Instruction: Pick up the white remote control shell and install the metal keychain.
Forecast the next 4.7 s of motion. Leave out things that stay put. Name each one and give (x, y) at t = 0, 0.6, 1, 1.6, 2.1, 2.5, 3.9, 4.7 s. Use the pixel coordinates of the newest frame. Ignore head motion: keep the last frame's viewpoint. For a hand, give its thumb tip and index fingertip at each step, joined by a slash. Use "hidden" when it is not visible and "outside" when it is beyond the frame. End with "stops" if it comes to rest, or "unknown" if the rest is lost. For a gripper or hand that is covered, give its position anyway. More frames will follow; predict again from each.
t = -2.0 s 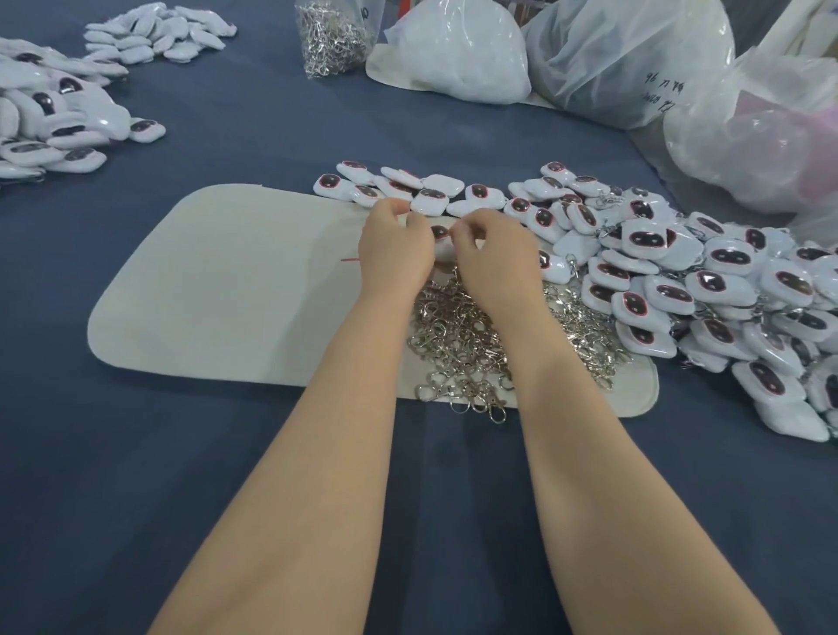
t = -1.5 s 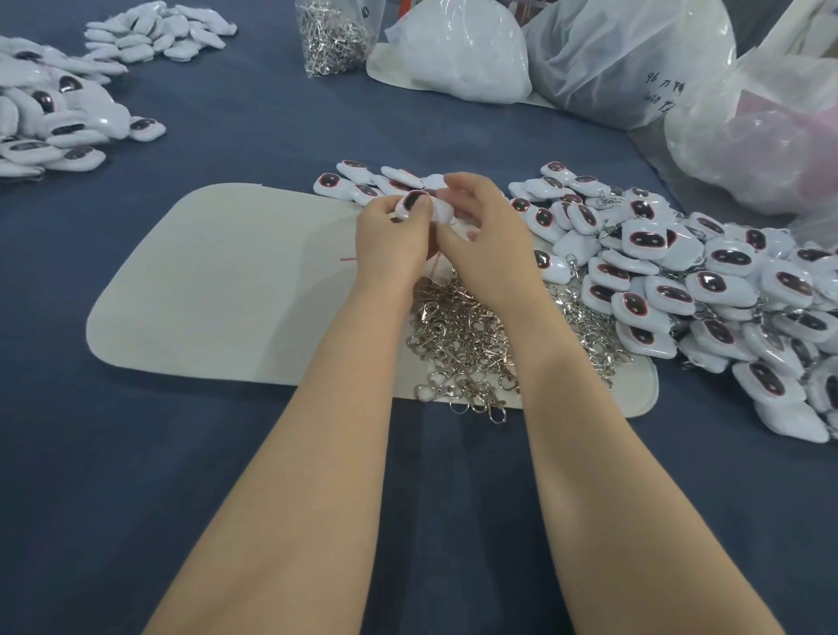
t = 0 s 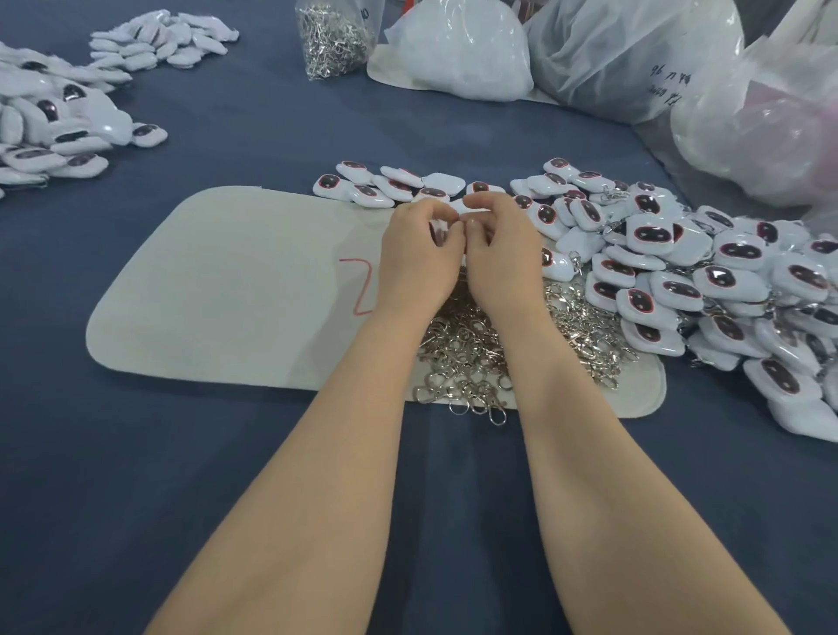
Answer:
white remote shell with dark button panel: (436, 233) (425, 226) (424, 227) (422, 226) (423, 225) (425, 226) (430, 227) (420, 222)
metal keychain clasp: (465, 219) (454, 213) (454, 211) (450, 213) (452, 213) (453, 213) (457, 216) (448, 228)
left hand: (456, 223)/(460, 217) (443, 210)/(450, 211) (445, 212)/(451, 216) (435, 210)/(445, 216) (441, 210)/(450, 215) (442, 214)/(449, 216) (444, 217)/(454, 216) (414, 188)/(416, 195)
right hand: (477, 220)/(465, 199) (460, 219)/(448, 205) (462, 218)/(459, 207) (456, 217)/(457, 202) (459, 217)/(464, 211) (462, 217)/(468, 210) (465, 223)/(464, 216) (463, 226)/(457, 220)

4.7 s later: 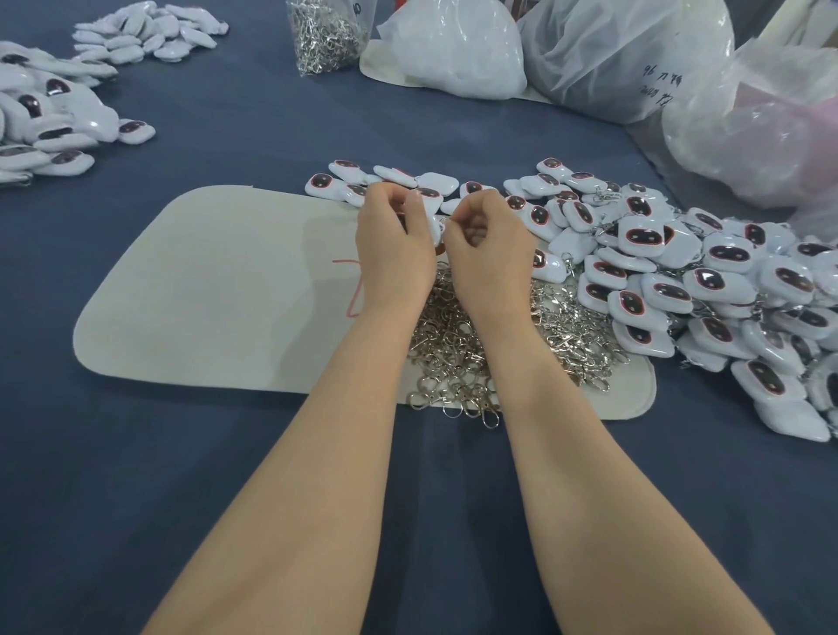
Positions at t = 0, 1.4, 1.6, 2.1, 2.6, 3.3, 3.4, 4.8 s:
white remote shell with dark button panel: (414, 223) (403, 209) (403, 211) (404, 211) (407, 212) (417, 201) stops
metal keychain clasp: (441, 229) (435, 231) (435, 234) (433, 233) (437, 218) (451, 219) (445, 219) (470, 201)
left hand: (408, 188)/(410, 195) (393, 173)/(405, 179) (392, 176)/(403, 183) (397, 182)/(406, 191) (412, 173)/(411, 183) (426, 195)/(411, 181) (426, 196)/(417, 172) (427, 192)/(417, 176)
right hand: (457, 227)/(451, 221) (449, 229)/(439, 224) (454, 225)/(443, 218) (447, 227)/(437, 222) (449, 219)/(436, 199) (465, 214)/(452, 214) (460, 218)/(448, 219) (466, 205)/(467, 195)

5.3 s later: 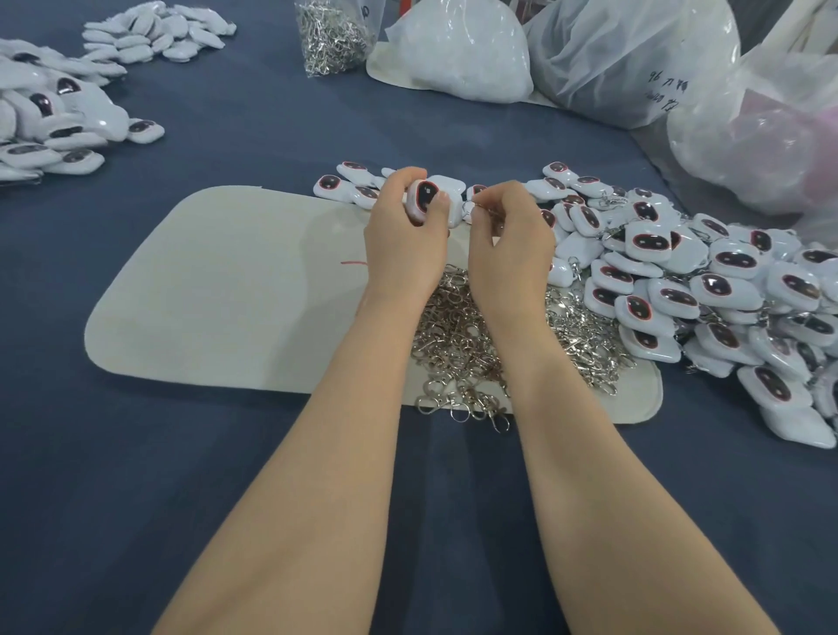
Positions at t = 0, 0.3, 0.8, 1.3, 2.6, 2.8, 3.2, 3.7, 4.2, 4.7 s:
white remote shell with dark button panel: (431, 200) (437, 195) (426, 201) (436, 214) (487, 167) (550, 195) (672, 251) stops
white remote shell with dark button panel: hidden hidden hidden hidden (469, 210) (469, 210) (462, 211) (448, 228) (403, 191) (400, 203)
left hand: (440, 198)/(432, 175) (444, 188)/(439, 153) (421, 194)/(420, 182) (427, 206)/(439, 208) (407, 173)/(391, 159) (390, 180)/(400, 177) (401, 192)/(404, 183) (407, 200)/(413, 193) (405, 192)/(410, 187) (401, 200)/(393, 189)
right hand: (486, 211)/(474, 206) (481, 216)/(468, 213) (458, 214)/(461, 206) (474, 205)/(466, 197) (499, 173)/(491, 188) (619, 175)/(592, 183) (459, 225)/(463, 195) (443, 222)/(459, 216) (431, 209)/(432, 231) (434, 250)/(435, 252)

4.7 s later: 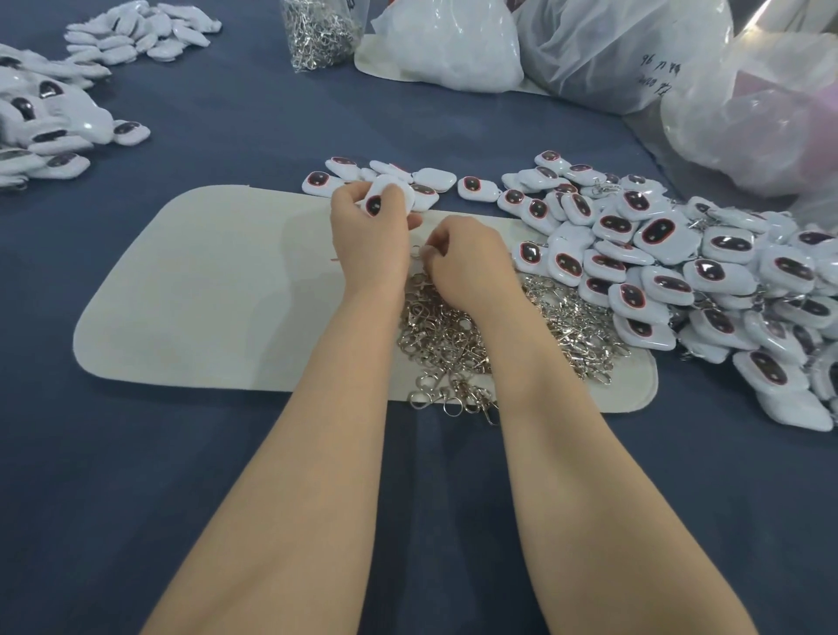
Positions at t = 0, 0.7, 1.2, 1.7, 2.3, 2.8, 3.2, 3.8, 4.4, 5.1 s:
white remote shell with dark button panel: (388, 198) (412, 213) (396, 198) (399, 199) (399, 199) (401, 201) (402, 202) (404, 200) (431, 207) (423, 208)
metal keychain clasp: (422, 253) (455, 188) (442, 209) (443, 198) (442, 196) (444, 196) (443, 197) (439, 212) (461, 219) (451, 218)
left hand: (389, 195)/(381, 183) (446, 194)/(453, 207) (417, 195)/(426, 201) (432, 202)/(438, 202) (428, 199)/(439, 198) (432, 200)/(441, 202) (430, 200)/(438, 204) (421, 208)/(429, 210) (442, 209)/(432, 184) (432, 207)/(425, 184)
right hand: (425, 244)/(427, 246) (461, 194)/(456, 189) (462, 199)/(452, 190) (447, 198)/(453, 192) (451, 201)/(440, 194) (452, 202)/(450, 191) (450, 203)/(452, 195) (444, 216)/(445, 206) (470, 216)/(469, 206) (460, 223)/(456, 217)

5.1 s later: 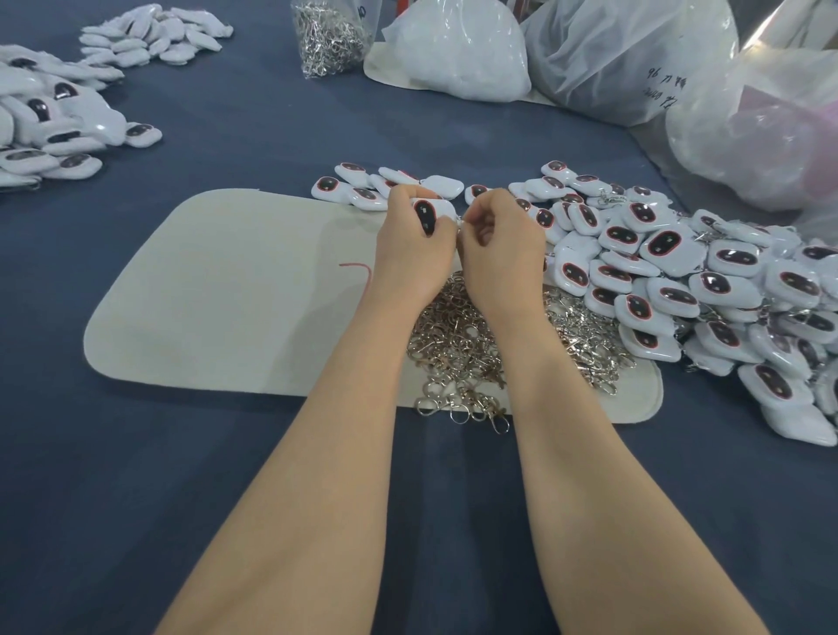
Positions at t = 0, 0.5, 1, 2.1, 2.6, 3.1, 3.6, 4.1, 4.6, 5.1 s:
white remote shell with dark button panel: (433, 216) (437, 212) (433, 212) (419, 211) (409, 192) (431, 196) (425, 209) (423, 188) (429, 193) (422, 190)
metal keychain clasp: (460, 225) (450, 221) (457, 225) (444, 222) (438, 232) (457, 196) (452, 204) (442, 225) (449, 203) (454, 208)
left hand: (441, 215)/(435, 192) (432, 211)/(436, 200) (435, 212)/(437, 212) (409, 211)/(421, 208) (409, 182)/(408, 165) (405, 191)/(411, 191) (408, 202)/(414, 197) (412, 178)/(411, 161) (415, 191)/(428, 194) (407, 180)/(406, 164)
right hand: (469, 231)/(464, 225) (463, 209)/(457, 194) (472, 202)/(465, 198) (452, 204)/(447, 193) (457, 214)/(443, 214) (456, 204)/(454, 194) (464, 200)/(455, 203) (456, 209)/(448, 208) (458, 190)/(451, 189) (465, 207)/(456, 215)

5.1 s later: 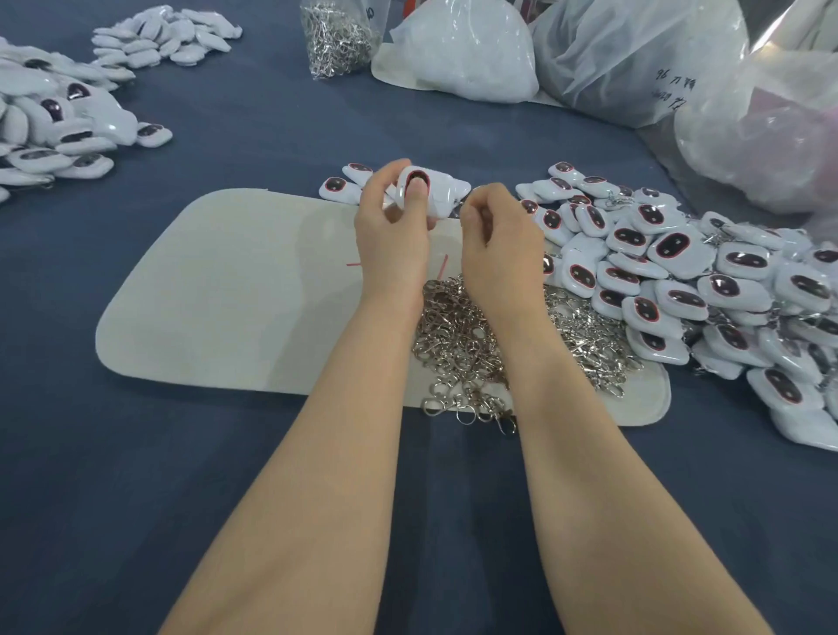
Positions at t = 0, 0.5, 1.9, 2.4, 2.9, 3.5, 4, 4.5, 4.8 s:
white remote shell with dark button panel: (429, 191) (444, 207) (742, 246) stops
metal keychain clasp: (461, 209) (453, 247) hidden hidden hidden hidden hidden hidden hidden
white remote shell with dark button panel: hidden hidden (437, 231) (428, 215) (401, 211) (437, 222) (439, 222) (424, 221) (434, 212)
metal keychain clasp: hidden hidden hidden hidden (444, 251) (480, 199) (477, 208) (479, 213) (479, 219)
left hand: (415, 182)/(414, 165) (419, 174)/(404, 160) (388, 206)/(391, 202) (409, 194)/(426, 207) (397, 200)/(400, 210) (465, 211)/(473, 208) (462, 217)/(481, 205) (451, 213)/(460, 217) (474, 210)/(479, 215)
right hand: (473, 209)/(463, 216) (449, 206)/(449, 223) (431, 225)/(427, 204) (458, 214)/(459, 211) (444, 242)/(447, 242) (490, 198)/(478, 198) (486, 208)/(478, 200) (489, 209)/(485, 211) (484, 210)/(480, 204)

